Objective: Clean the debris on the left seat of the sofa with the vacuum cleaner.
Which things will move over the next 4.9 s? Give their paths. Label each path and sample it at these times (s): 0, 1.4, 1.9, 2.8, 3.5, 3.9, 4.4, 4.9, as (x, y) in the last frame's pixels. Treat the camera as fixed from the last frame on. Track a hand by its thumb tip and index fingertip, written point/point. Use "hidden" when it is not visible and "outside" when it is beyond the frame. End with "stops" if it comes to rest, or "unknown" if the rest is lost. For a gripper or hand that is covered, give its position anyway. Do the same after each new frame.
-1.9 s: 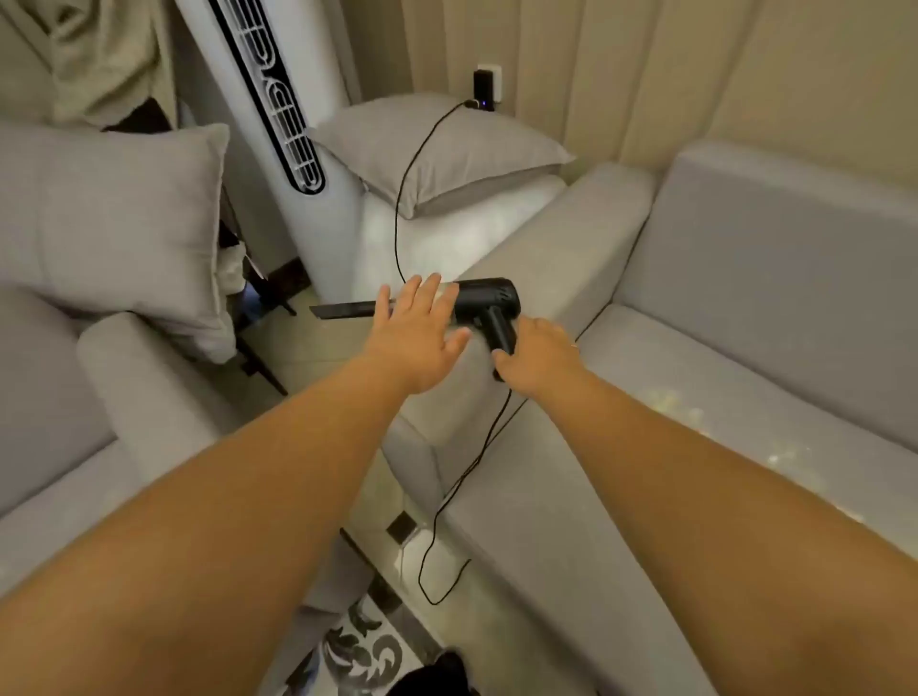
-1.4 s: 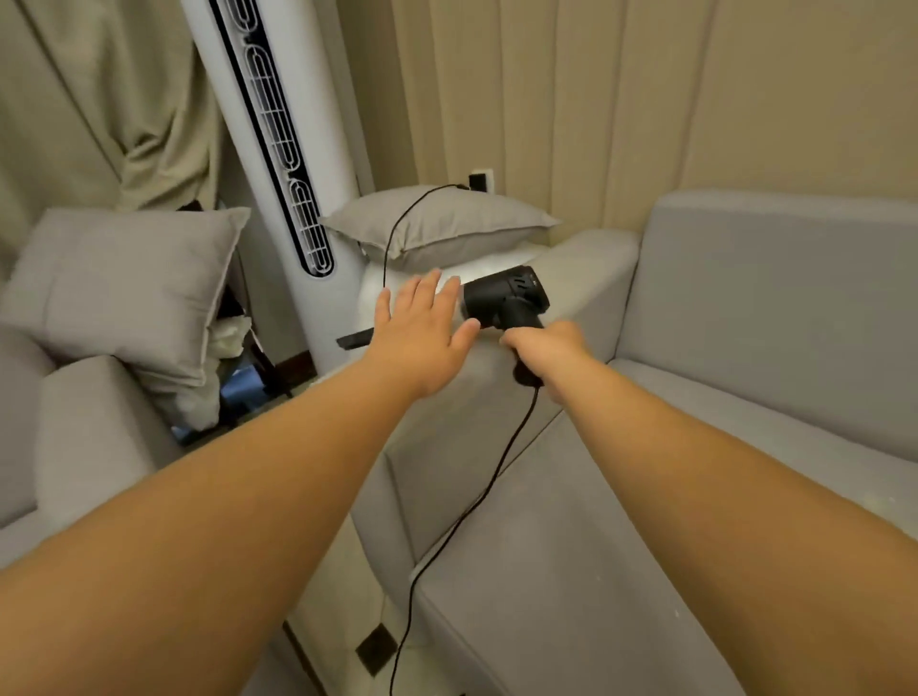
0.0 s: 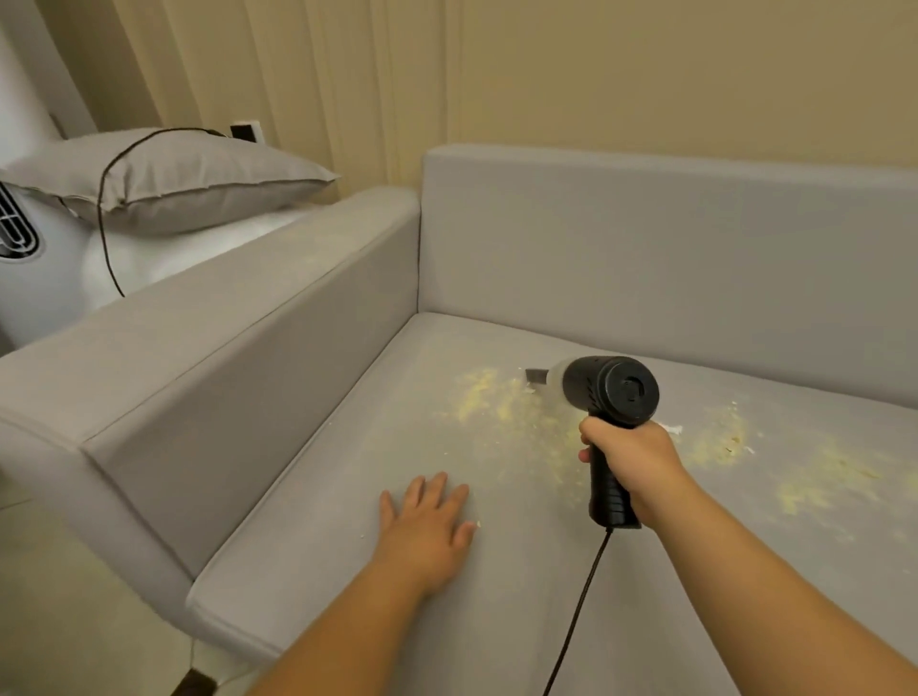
black handheld vacuum cleaner: (605, 399) (597, 393) (590, 396) (558, 395) (565, 399) (567, 397) (542, 396) (587, 410)
left hand: (469, 517)/(462, 479) (468, 492)/(460, 457) (469, 491)/(461, 456) (468, 491)/(459, 457) (458, 489)/(449, 453) (447, 484)/(439, 449) (424, 495)/(419, 460) (433, 502)/(429, 466)
right hand: (583, 434)/(586, 425) (571, 414)/(575, 417) (568, 423)/(571, 430) (540, 424)/(543, 440) (546, 425)/(550, 437) (548, 426)/(551, 435) (524, 423)/(529, 434) (562, 436)/(568, 439)

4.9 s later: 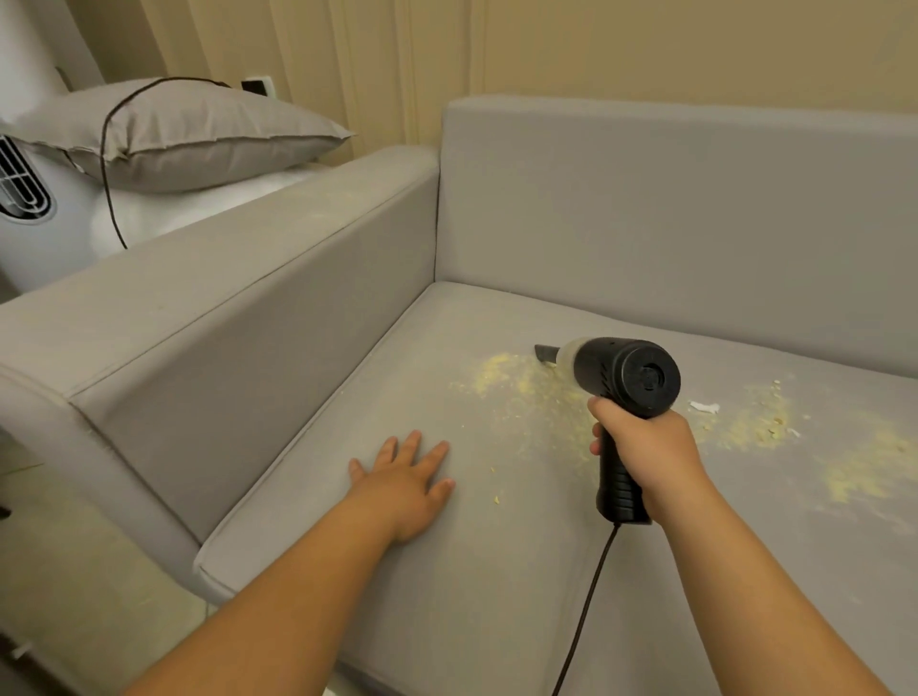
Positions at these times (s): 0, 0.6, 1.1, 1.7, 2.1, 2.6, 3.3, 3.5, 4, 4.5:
black handheld vacuum cleaner: (622, 382) (612, 384) (603, 392) (581, 394) (569, 402) (616, 399) (610, 398) (601, 414) (574, 441) (517, 487)
left hand: (449, 477)/(445, 439) (456, 475)/(451, 437) (457, 474)/(451, 437) (455, 475)/(450, 438) (454, 476)/(449, 438) (454, 477)/(448, 439) (452, 481)/(448, 441) (443, 487)/(439, 448) (412, 524)/(409, 480) (365, 561)/(366, 509)
right hand: (593, 409)/(599, 413) (584, 415)/(587, 419) (577, 426)/(580, 434) (557, 430)/(562, 442) (552, 444)/(558, 466) (594, 436)/(596, 445) (586, 436)/(591, 439) (582, 459)/(588, 468) (550, 486)/(556, 494) (495, 541)/(503, 554)

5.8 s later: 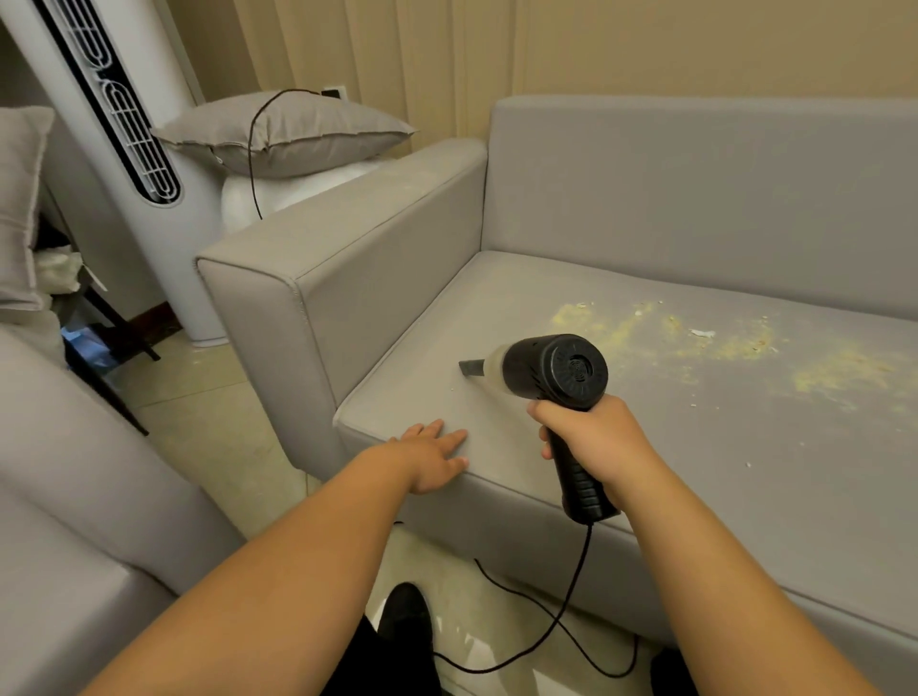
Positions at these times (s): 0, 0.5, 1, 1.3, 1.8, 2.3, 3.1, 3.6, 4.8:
black handheld vacuum cleaner: (552, 377) (560, 398) (545, 383) (517, 348) (471, 323) (586, 374) (585, 402) (649, 419) (630, 365)
left hand: (464, 456)/(460, 425) (465, 461)/(459, 430) (467, 458)/(462, 427) (445, 445)/(445, 415) (436, 434)/(439, 405) (463, 447)/(463, 418) (467, 457)/(460, 425) (478, 448)/(471, 418) (529, 434)/(528, 406)
right hand: (535, 412)/(540, 419) (542, 436)/(546, 439) (527, 415)/(532, 423) (501, 375)/(507, 385) (455, 344)/(463, 351) (557, 403)/(564, 408) (554, 438)/(560, 445) (617, 457)/(626, 468) (605, 393)/(614, 404)

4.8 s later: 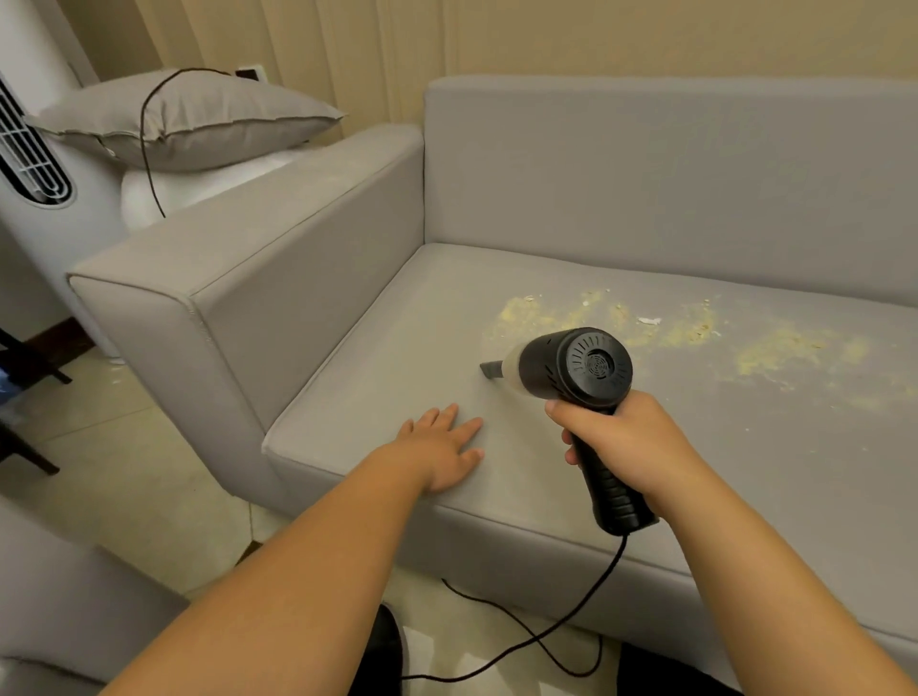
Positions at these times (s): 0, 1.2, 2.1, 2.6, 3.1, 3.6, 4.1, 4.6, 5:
black handheld vacuum cleaner: (574, 375) (607, 273) (594, 277) (573, 281) (609, 307) stops
left hand: (477, 446)/(475, 414) (501, 387)/(497, 361) stops
right hand: (549, 407)/(559, 417) (583, 288)/(590, 292) (572, 299)/(575, 302) (555, 306)/(559, 311) (587, 333)/(591, 340) stops

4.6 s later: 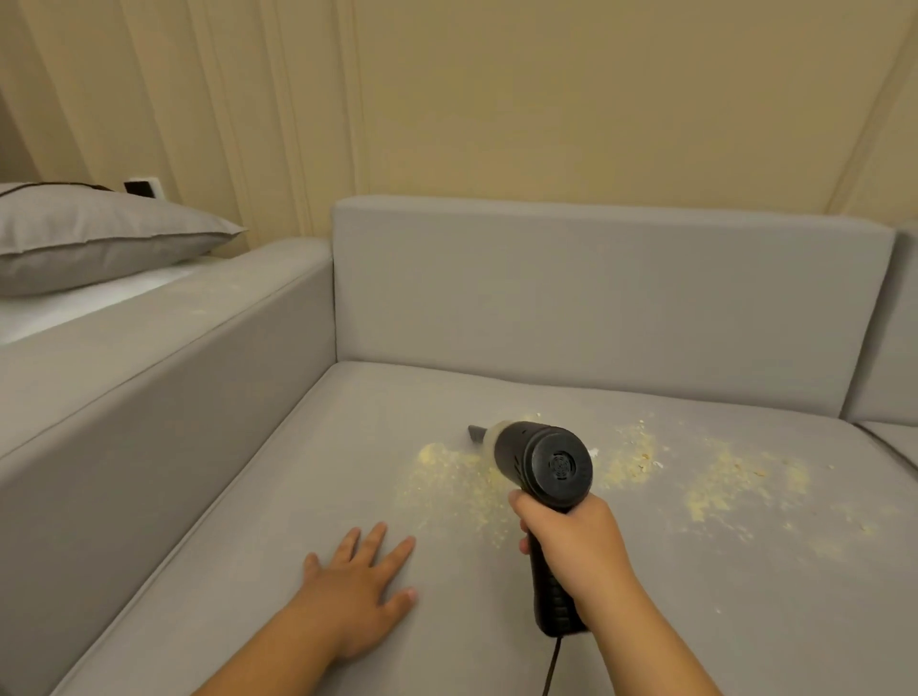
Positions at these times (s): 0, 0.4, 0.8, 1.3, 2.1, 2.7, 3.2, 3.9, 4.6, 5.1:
black handheld vacuum cleaner: (539, 465) (536, 470) (531, 471) (503, 475) (537, 468) (528, 485) (568, 489) (509, 501) (531, 481) (513, 497)
left hand: (414, 587)/(413, 533) (416, 587)/(415, 535) (414, 586)/(413, 533) (415, 585)/(413, 532) (415, 586)/(414, 532) (402, 585)/(397, 533) (384, 616)/(379, 554) (387, 623)/(379, 555) (386, 624)/(378, 556) (380, 620)/(376, 557)
right hand: (514, 502)/(521, 513) (514, 508)/(521, 520) (512, 513)/(519, 529) (491, 516)/(499, 533) (522, 514)/(530, 528) (513, 533)/(521, 549) (544, 536)/(553, 546) (490, 551)/(499, 572) (510, 526)/(518, 529) (489, 549)/(495, 546)

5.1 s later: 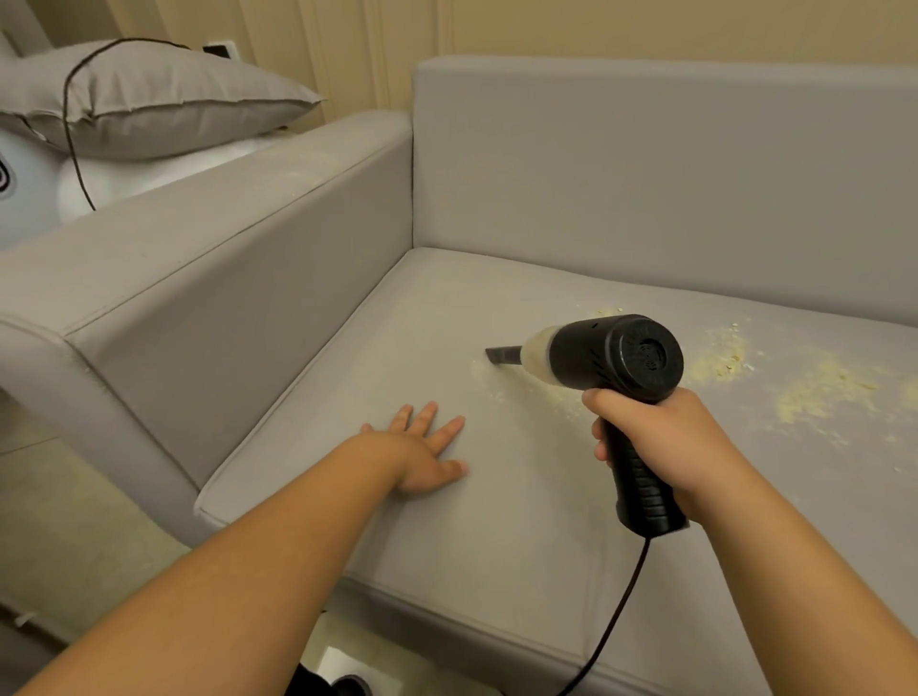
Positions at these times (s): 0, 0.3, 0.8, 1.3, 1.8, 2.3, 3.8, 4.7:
black handheld vacuum cleaner: (612, 360) (600, 360) (595, 382) (675, 414) (704, 358) (676, 375) (672, 379) (649, 394)
left hand: (464, 464)/(458, 417) (464, 463)/(458, 417) (449, 456)/(429, 405) (467, 449)/(444, 406) (478, 446)/(461, 401) stops
right hand: (583, 405)/(587, 405) (580, 407)/(586, 415) (578, 439)/(590, 449) (659, 478)/(675, 497) (672, 405)/(678, 408) (646, 422)/(651, 427) (644, 427)/(650, 430) (631, 452)/(640, 463)

